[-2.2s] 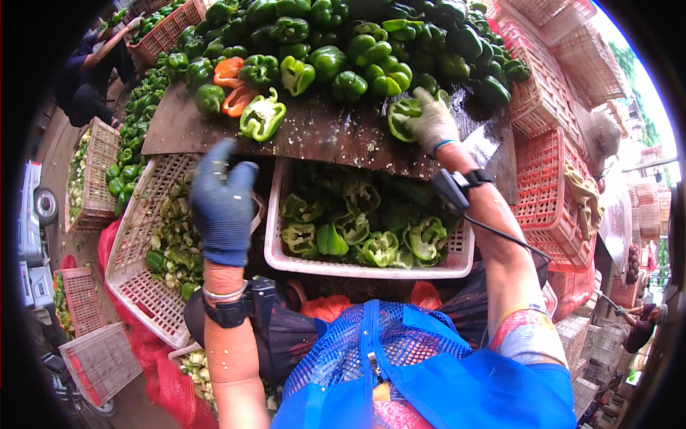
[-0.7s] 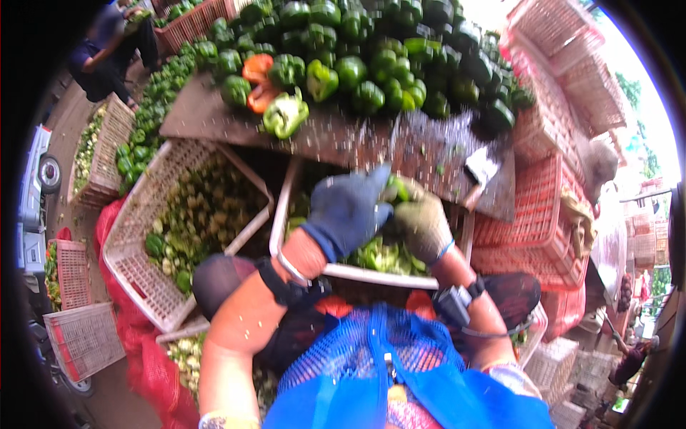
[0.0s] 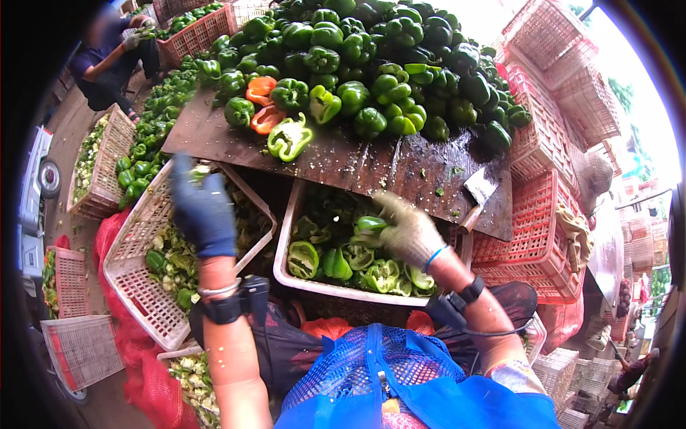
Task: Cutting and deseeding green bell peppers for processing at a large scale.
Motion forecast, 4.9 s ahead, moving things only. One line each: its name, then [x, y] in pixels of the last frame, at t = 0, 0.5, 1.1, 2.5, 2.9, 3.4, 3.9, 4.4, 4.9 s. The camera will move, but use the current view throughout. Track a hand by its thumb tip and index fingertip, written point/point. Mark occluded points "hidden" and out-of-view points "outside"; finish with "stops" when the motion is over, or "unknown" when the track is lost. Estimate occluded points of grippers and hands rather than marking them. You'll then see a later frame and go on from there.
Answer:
green pepper half: [413, 116] [416, 120] [409, 223] [384, 209] [377, 263] [385, 243] [385, 243] [385, 243] hidden
green pepper half: [400, 122] [403, 133] [385, 147] [365, 187] [365, 187] [367, 179] [375, 210] [407, 228] [395, 245]
left hand: [209, 175]/[190, 159] [334, 173]/[327, 159] [388, 196]/[390, 169] [369, 221]/[361, 211] [342, 227]/[352, 224] [372, 197]/[354, 189] [370, 216]/[358, 206] [224, 162]/[197, 147] [286, 176]/[273, 148]
right hand: [378, 221]/[377, 196] [402, 156]/[411, 144] [398, 160]/[398, 144] [366, 241]/[363, 196] [375, 255]/[356, 222] [377, 176]/[384, 164] [370, 210]/[365, 200] [398, 244]/[414, 220] [430, 237]/[441, 229]

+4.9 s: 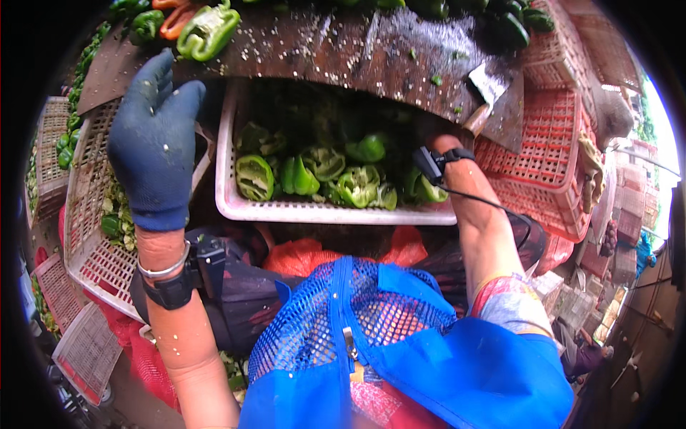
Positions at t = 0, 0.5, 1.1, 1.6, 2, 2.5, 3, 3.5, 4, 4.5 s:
green pepper half with white core and stem: [208, 32] [208, 32] [208, 32] [239, 29] [343, 103] [330, 162] hidden hidden hidden hidden
large green bell pepper: outside outside outside outside outside outside outside outside [325, 68] [433, 95]
left hand: [193, 83]/[172, 53] [207, 66]/[188, 41] [171, 95]/[151, 70] [240, 39]/[224, 34] [340, 130]/[334, 71] [291, 72]/[279, 71] [110, 141]/[73, 135] [225, 50]/[215, 38] [333, 105]/[311, 37] [315, 62]/[314, 23]
right hand: [416, 131]/[428, 121] [409, 157]/[409, 147] [302, 131]/[311, 102] [239, 42]/[253, 11] [341, 121]/[328, 93] [340, 147]/[326, 113] outside outside [327, 102]/[345, 36] [443, 110]/[412, 75]

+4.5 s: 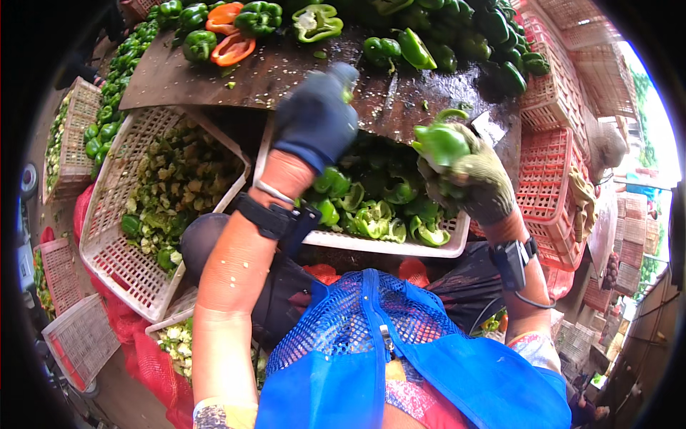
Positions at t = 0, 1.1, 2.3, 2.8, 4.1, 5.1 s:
large green bell pepper: [442, 145] [394, 150] hidden hidden hidden hidden
green pepper half: hidden [353, 69] [353, 69] [383, 134] hidden hidden
narrow green pepper piece: [416, 49] [416, 49] [416, 49] [416, 49] [426, 62] [379, 179]
left hand: [351, 109]/[353, 76] [398, 159]/[398, 146] [212, 134]/[186, 103] [352, 129]/[348, 114] [350, 99]/[332, 90] [368, 175]/[360, 167]
right hand: [449, 158]/[427, 127] [422, 153]/[388, 141] [375, 88]/[394, 64] [375, 148]/[366, 109] [415, 82]/[427, 75] [368, 199]/[361, 179]

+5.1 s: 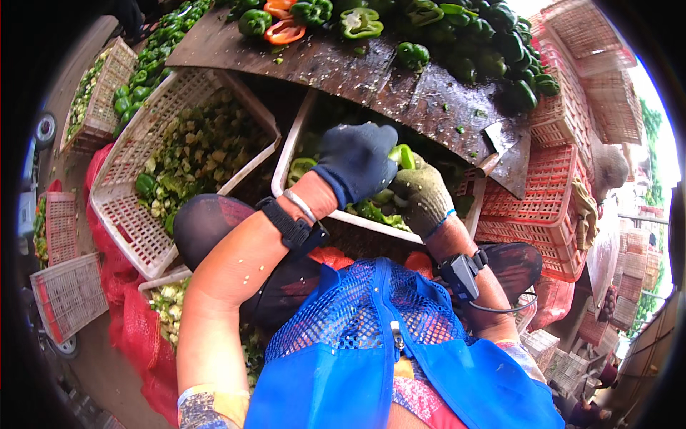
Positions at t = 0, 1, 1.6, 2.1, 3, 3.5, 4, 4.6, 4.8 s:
green pepper half with pale interior: [361, 23] [361, 23] [361, 30] [386, 97] [420, 160] hidden hidden hidden hidden
narrow green pepper piece: [402, 158] [343, 106] hidden hidden hidden hidden hidden hidden hidden
small dark green bell pepper: [412, 56] [412, 56] [412, 56] [412, 56] [412, 56] [396, 77] [389, 98] [413, 150] [411, 171]
left hand: [392, 157]/[385, 147] [337, 106]/[331, 88] [268, 71]/[242, 48] [368, 117]/[363, 89] [230, 76]/[231, 60] [318, 101]/[324, 74] [390, 120]/[386, 70] [392, 166]/[398, 142] [385, 169]/[391, 154]
right hand: [389, 178]/[384, 161] [326, 131]/[327, 121] [354, 29]/[366, 19] [371, 100]/[371, 86] [420, 149]/[412, 121] [389, 74]/[399, 67] [393, 96]/[382, 79] [400, 183]/[403, 141] [406, 187]/[401, 151]

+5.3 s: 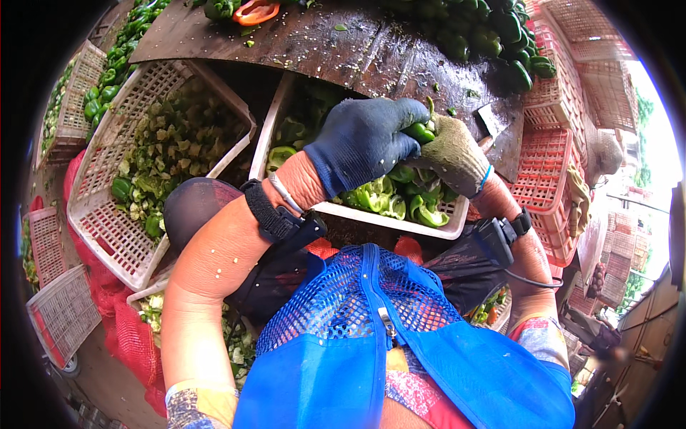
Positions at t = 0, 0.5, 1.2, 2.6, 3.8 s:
small dark green bell pepper: [419, 131] [399, 123] [391, 144] hidden hidden
orange pepper half: [256, 12] [256, 12] [256, 12] [255, 9] [348, 14]
left hand: [415, 147]/[426, 112] [388, 109]/[394, 107] [391, 133]/[386, 124] [353, 149]/[354, 133] [326, 30]/[315, 23]
right hand: [399, 156]/[407, 142] [408, 129]/[408, 122] [368, 167]/[368, 120] [273, 26]/[273, 3] outside

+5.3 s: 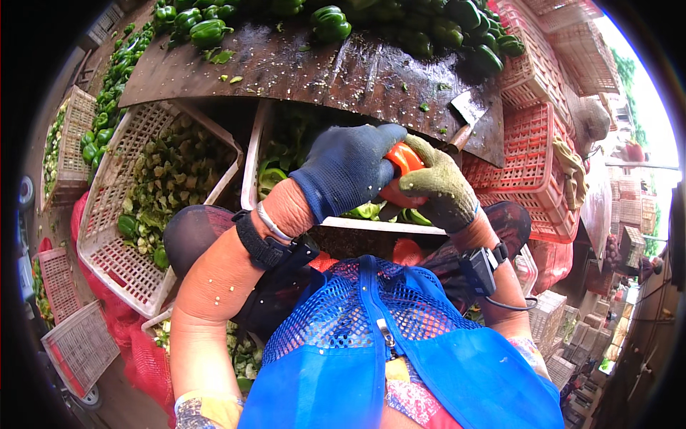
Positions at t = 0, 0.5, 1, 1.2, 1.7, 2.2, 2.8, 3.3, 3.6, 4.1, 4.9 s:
orange pepper half: [403, 163] [416, 176] [519, 242] [529, 283] hidden hidden hidden hidden hidden hidden hidden
orange pepper half: [399, 193] [423, 196] [518, 255] hidden hidden hidden hidden hidden hidden hidden hidden
ribbed green bell pepper: [330, 24] [330, 24] [330, 24] [330, 24] [331, 27] [318, 30] stops
hollow green pepper half: outside outside outside outside outside [352, 7] [373, 93] [394, 142] hidden hidden hidden
left hand: [389, 165]/[398, 134] [399, 163]/[411, 139] [238, 75]/[241, 69] [164, 102]/[153, 92] [297, 91]/[290, 76] [306, 94]/[302, 79] [359, 98]/[350, 69] [341, 136]/[334, 99] [356, 150]/[350, 129] [354, 159]/[352, 141] [360, 131]/[356, 110]
right hand: [402, 180]/[380, 147] [417, 209]/[408, 145] [504, 263]/[526, 223] [542, 248]/[553, 220] [325, 35]/[332, 10] [363, 7]/outside [388, 99]/[387, 75] [390, 65]/[379, 41] outside outside [408, 15]/outside

